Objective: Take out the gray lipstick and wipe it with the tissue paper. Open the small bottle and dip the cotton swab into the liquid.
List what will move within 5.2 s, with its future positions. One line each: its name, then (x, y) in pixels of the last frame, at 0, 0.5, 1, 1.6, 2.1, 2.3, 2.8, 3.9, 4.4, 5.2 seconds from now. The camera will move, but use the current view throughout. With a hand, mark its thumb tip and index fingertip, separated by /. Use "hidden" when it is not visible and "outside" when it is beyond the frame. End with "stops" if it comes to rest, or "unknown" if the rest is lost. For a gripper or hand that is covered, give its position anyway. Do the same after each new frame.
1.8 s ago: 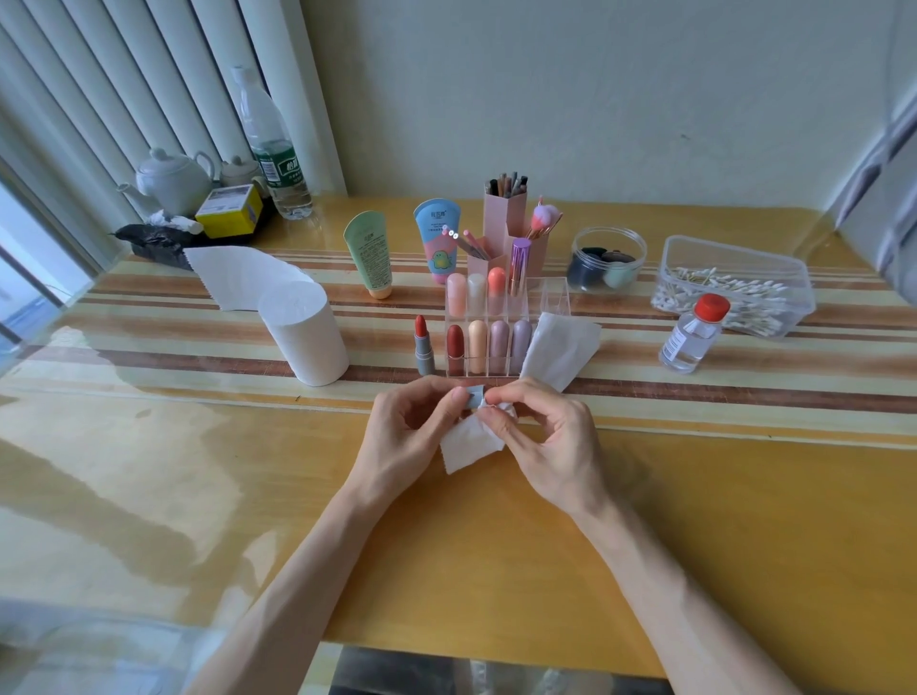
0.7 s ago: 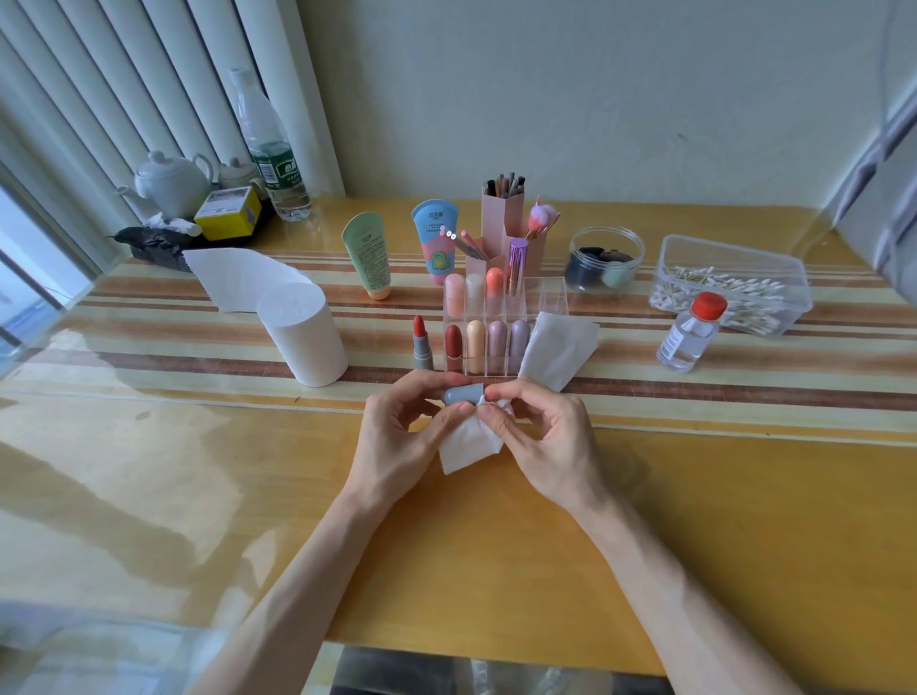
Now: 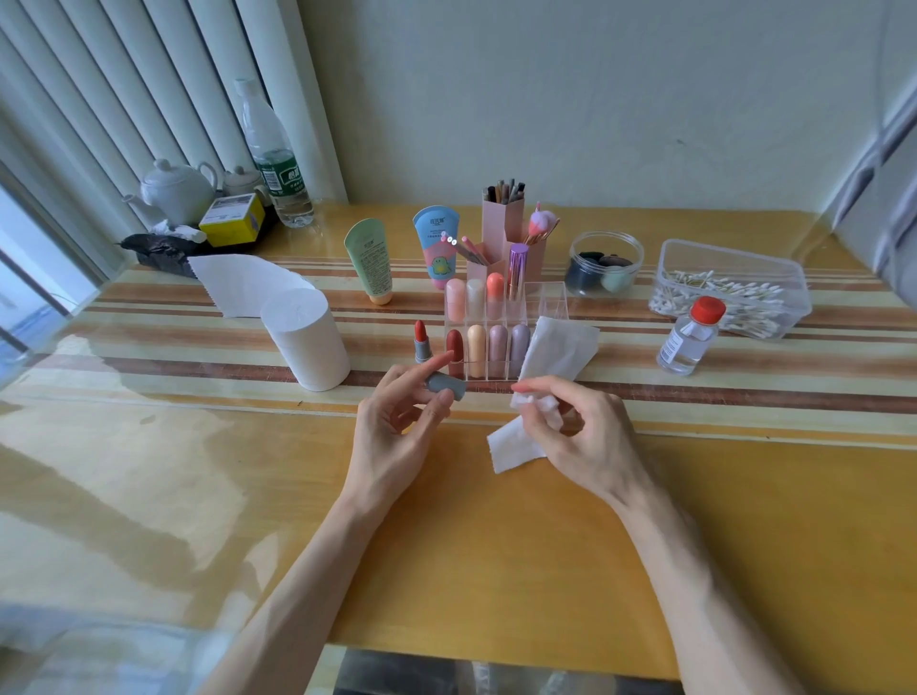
gray lipstick cap: (447, 384) (459, 396) (454, 394) (433, 391) (391, 381) stops
crumpled white tissue: (519, 437) (500, 444) (509, 421) stops
flat white tissue sheet: (560, 350) (560, 350) (560, 350) (580, 372) (583, 390) (580, 386) (574, 390) (603, 371) stops
small clear bottle: (688, 344) (688, 344) (688, 344) (688, 344) (688, 344) (688, 344) (688, 344) (710, 341) (708, 337) (572, 366)
red bottle cap: (708, 310) (708, 310) (708, 310) (708, 310) (708, 310) (708, 310) (708, 310) (730, 307) (727, 305) (575, 325)
left hand: (448, 394)/(444, 354) (468, 407)/(459, 389) (467, 402)/(455, 390) (444, 403)/(437, 384) (397, 392)/(385, 381) (397, 394)/(385, 385) (538, 420)/(554, 406) (710, 362)/(669, 326) (707, 352)/(673, 329) (574, 383)/(559, 370)
right hand: (529, 405)/(516, 393) (515, 407)/(518, 404) (527, 380)/(517, 357) (563, 381)/(578, 393) (572, 384)/(579, 394) (572, 392)/(579, 407) (580, 381)/(585, 387) (720, 288)/(718, 280) (701, 297)/(704, 286) (600, 290)/(587, 308)

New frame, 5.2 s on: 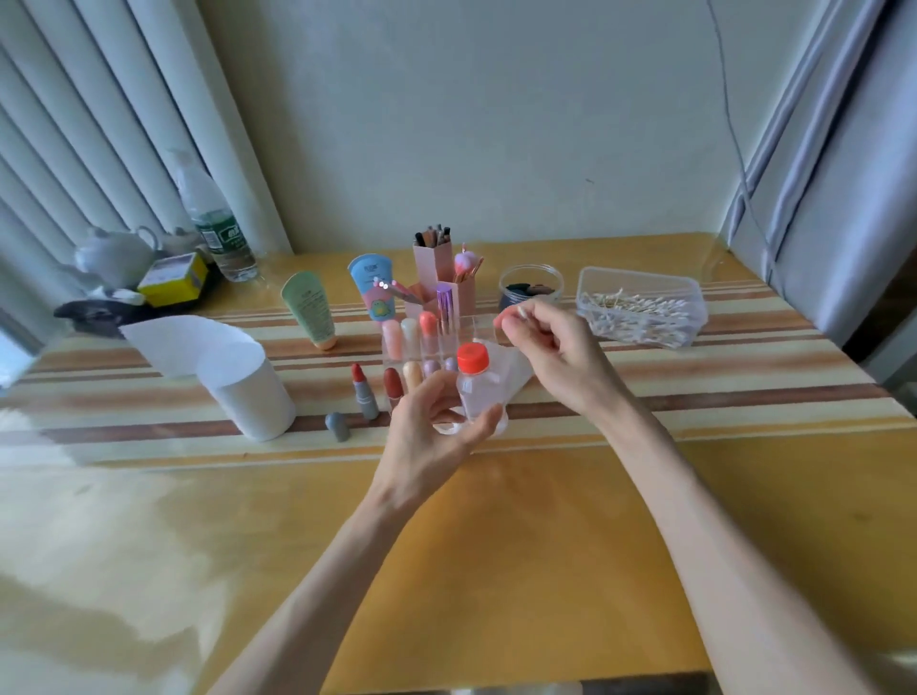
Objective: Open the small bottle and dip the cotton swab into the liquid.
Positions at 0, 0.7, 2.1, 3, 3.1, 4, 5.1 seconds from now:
small clear bottle: (480, 394) (463, 404) (525, 431) (521, 434) (519, 433) (523, 432) (526, 426)
red bottle cap: (473, 357) (457, 365) (531, 398) (529, 400) (529, 401) (528, 398) (548, 412)
cotton swab: (524, 317) (528, 366) (557, 382) (555, 382) (559, 383) (561, 378) (564, 373)
left hand: (495, 408)/(481, 398) (484, 412)/(473, 401) (549, 435)/(530, 402) (547, 439)/(528, 403) (547, 437)/(526, 402) stops
right hand: (506, 322)/(499, 339) (495, 378)/(502, 380) (515, 408)/(536, 395) (516, 417)/(530, 394) (517, 420)/(522, 388) (515, 413)/(538, 391) (573, 378)/(552, 360)

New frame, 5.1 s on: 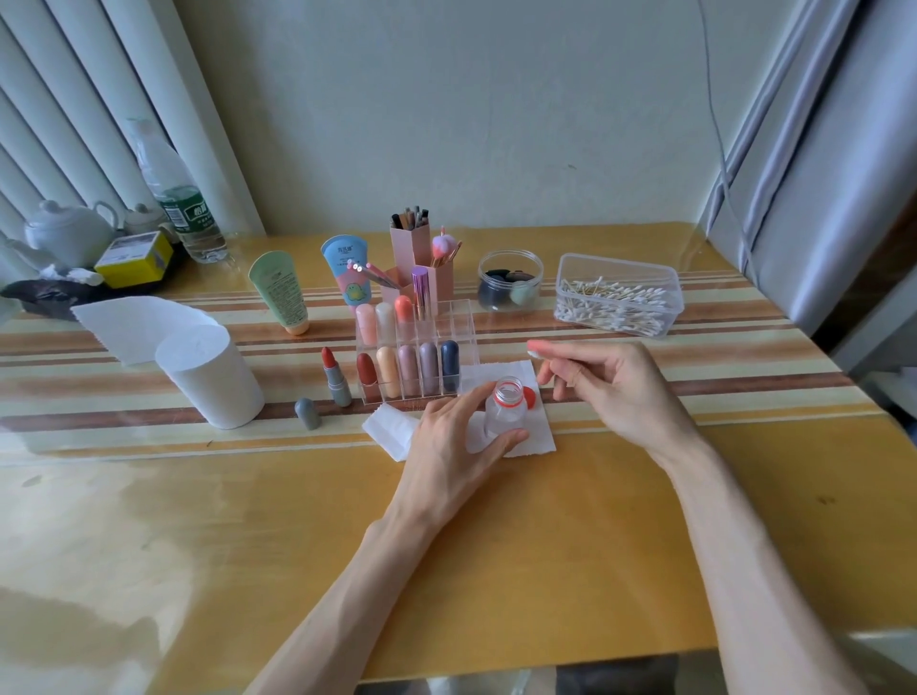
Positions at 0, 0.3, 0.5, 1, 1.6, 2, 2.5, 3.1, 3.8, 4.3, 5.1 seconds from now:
cotton swab: (545, 358) (547, 370) (528, 382) (511, 388) (509, 392) (508, 391) (508, 393) (517, 390) (524, 389) stops
left hand: (523, 430)/(499, 385) (523, 432)/(500, 388) (523, 433)/(498, 387) (523, 433)/(501, 387) (520, 433)/(497, 394) (522, 432)/(497, 390) (518, 441)/(494, 392) (507, 428)/(493, 379) stops
right hand: (554, 364)/(533, 345) (541, 373)/(539, 373) (566, 372)/(533, 376) (520, 381)/(520, 374) (521, 389)/(518, 388) (517, 390)/(513, 387) (516, 388)/(513, 387) (526, 380)/(525, 379) (536, 380)/(539, 382) (540, 376)/(541, 378) (540, 372)/(543, 376)

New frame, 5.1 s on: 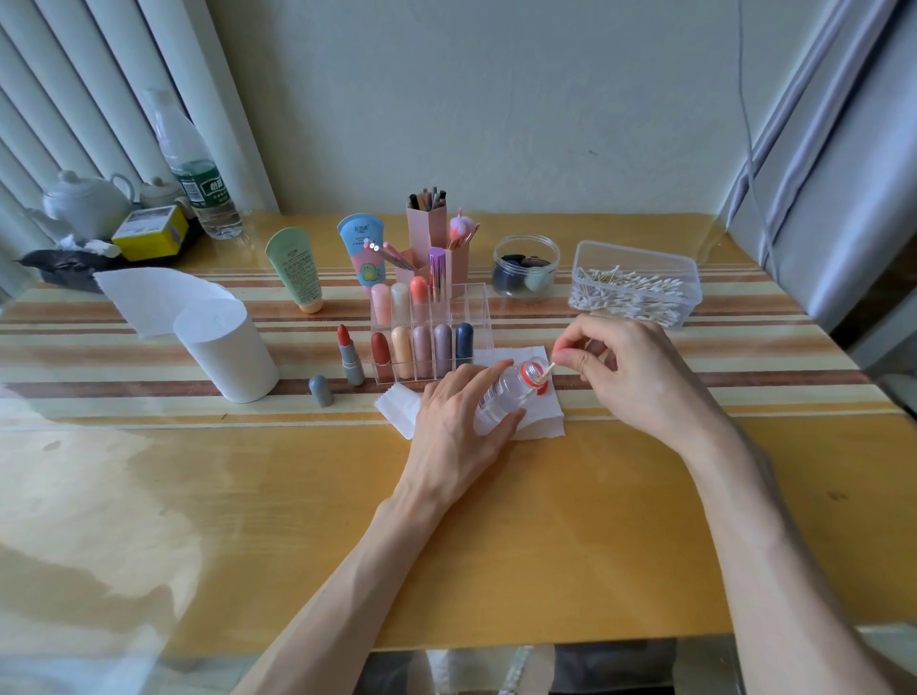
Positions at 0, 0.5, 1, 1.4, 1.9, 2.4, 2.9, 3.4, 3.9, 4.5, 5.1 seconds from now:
small clear bottle: (509, 394) (509, 394) (512, 394) (510, 394) (510, 394) (510, 394) (541, 398) (571, 411) (576, 413) (578, 420) (578, 420)
cotton swab: (545, 373) (551, 354) (557, 346) (547, 351) (553, 347) (546, 354) (614, 320) (618, 323) (616, 321) (566, 313) (402, 360)
left hand: (517, 410)/(504, 362) (523, 414)/(505, 370) (527, 415)/(507, 374) (526, 416)/(505, 375) (526, 415)/(506, 373) (524, 414)/(504, 372) (563, 418)/(526, 378) (594, 440)/(560, 385) (606, 448)/(569, 394) (546, 391)/(540, 367) (427, 379)/(452, 377)
right hand: (558, 357)/(560, 361) (585, 336)/(584, 341) (593, 326)/(591, 331) (582, 328)/(580, 332) (591, 325)/(589, 330) (581, 332)/(581, 337) (643, 332)/(639, 333) (642, 334)/(637, 337) (639, 335)/(636, 338) (607, 310)/(603, 315) (442, 381)/(443, 381)

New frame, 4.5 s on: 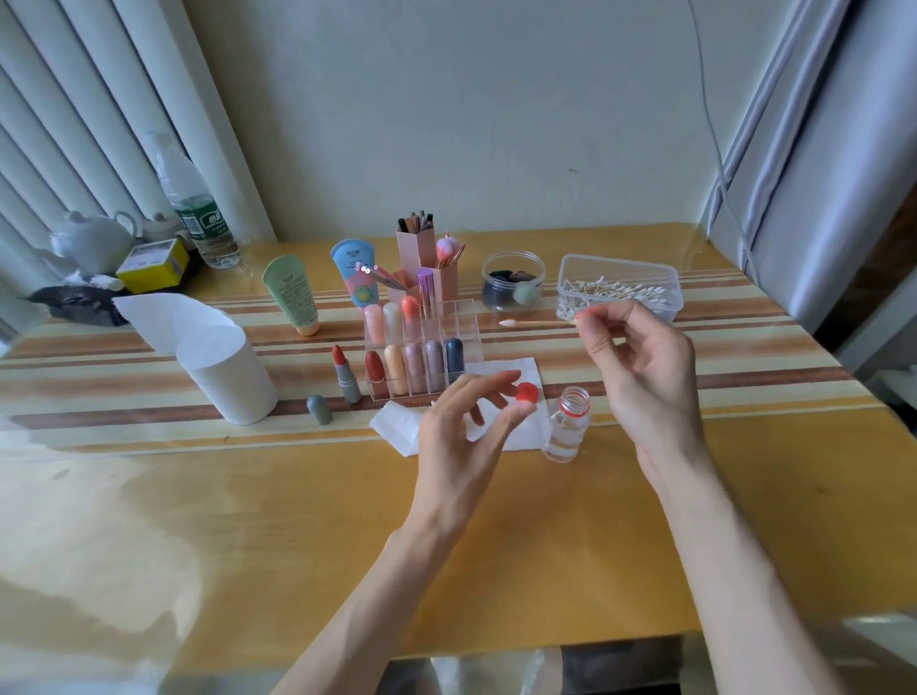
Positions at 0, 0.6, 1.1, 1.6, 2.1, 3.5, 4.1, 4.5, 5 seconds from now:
red bottle cap: (526, 393) (526, 393) (526, 393) (522, 393) (547, 353) (568, 392) stops
cotton swab: (542, 324) (389, 376) (364, 390) (421, 387) (475, 373) (534, 375) stops
left hand: (526, 399)/(521, 377) (413, 393)/(438, 390) (376, 411)/(388, 412) (441, 404)/(452, 399) (536, 423)/(508, 381) (586, 427)/(555, 382) stops
right hand: (579, 320)/(576, 324) (427, 394)/(428, 395) (524, 374)/(528, 364) (510, 412)/(515, 387) (543, 369)/(537, 350) (552, 415)/(555, 391) (553, 412)/(559, 393) (564, 414)/(540, 386) (552, 412)/(564, 391)

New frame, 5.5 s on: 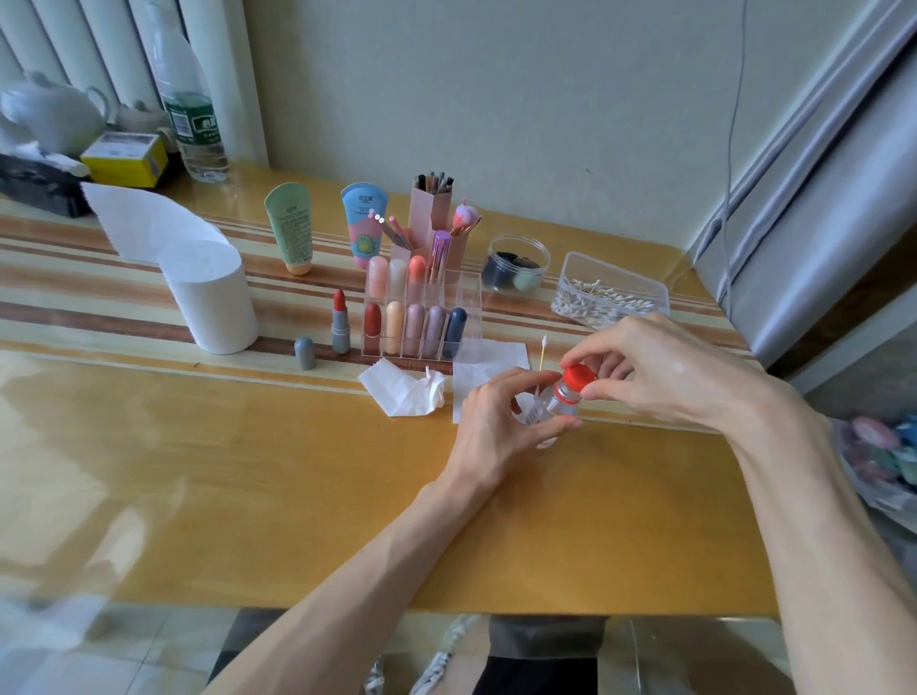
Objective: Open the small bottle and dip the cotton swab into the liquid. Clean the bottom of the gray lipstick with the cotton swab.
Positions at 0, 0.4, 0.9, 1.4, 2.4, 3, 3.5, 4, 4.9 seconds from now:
cotton swab: (542, 358) (542, 360) (543, 357) (544, 356) (534, 353) (443, 343) (404, 346) (447, 338) (450, 341)
gray lipstick with red tip: (340, 322) (340, 322) (340, 322) (340, 322) (340, 322) (340, 322) (340, 322) (340, 322) (395, 319)
left hand: (578, 421)/(556, 376) (577, 421)/(559, 379) (580, 422)/(558, 376) (580, 420)/(558, 380) (578, 427)/(554, 373) (462, 388)/(461, 372) (408, 395)/(409, 383) (350, 344)/(324, 317) (403, 354)/(407, 352)
right hand: (577, 392)/(555, 360) (543, 393)/(585, 392) (569, 408)/(554, 368) (550, 383)/(590, 392) (556, 407)/(558, 382) (450, 355)/(443, 354) (404, 356)/(398, 356) (450, 338)/(442, 351) (463, 349)/(456, 353)

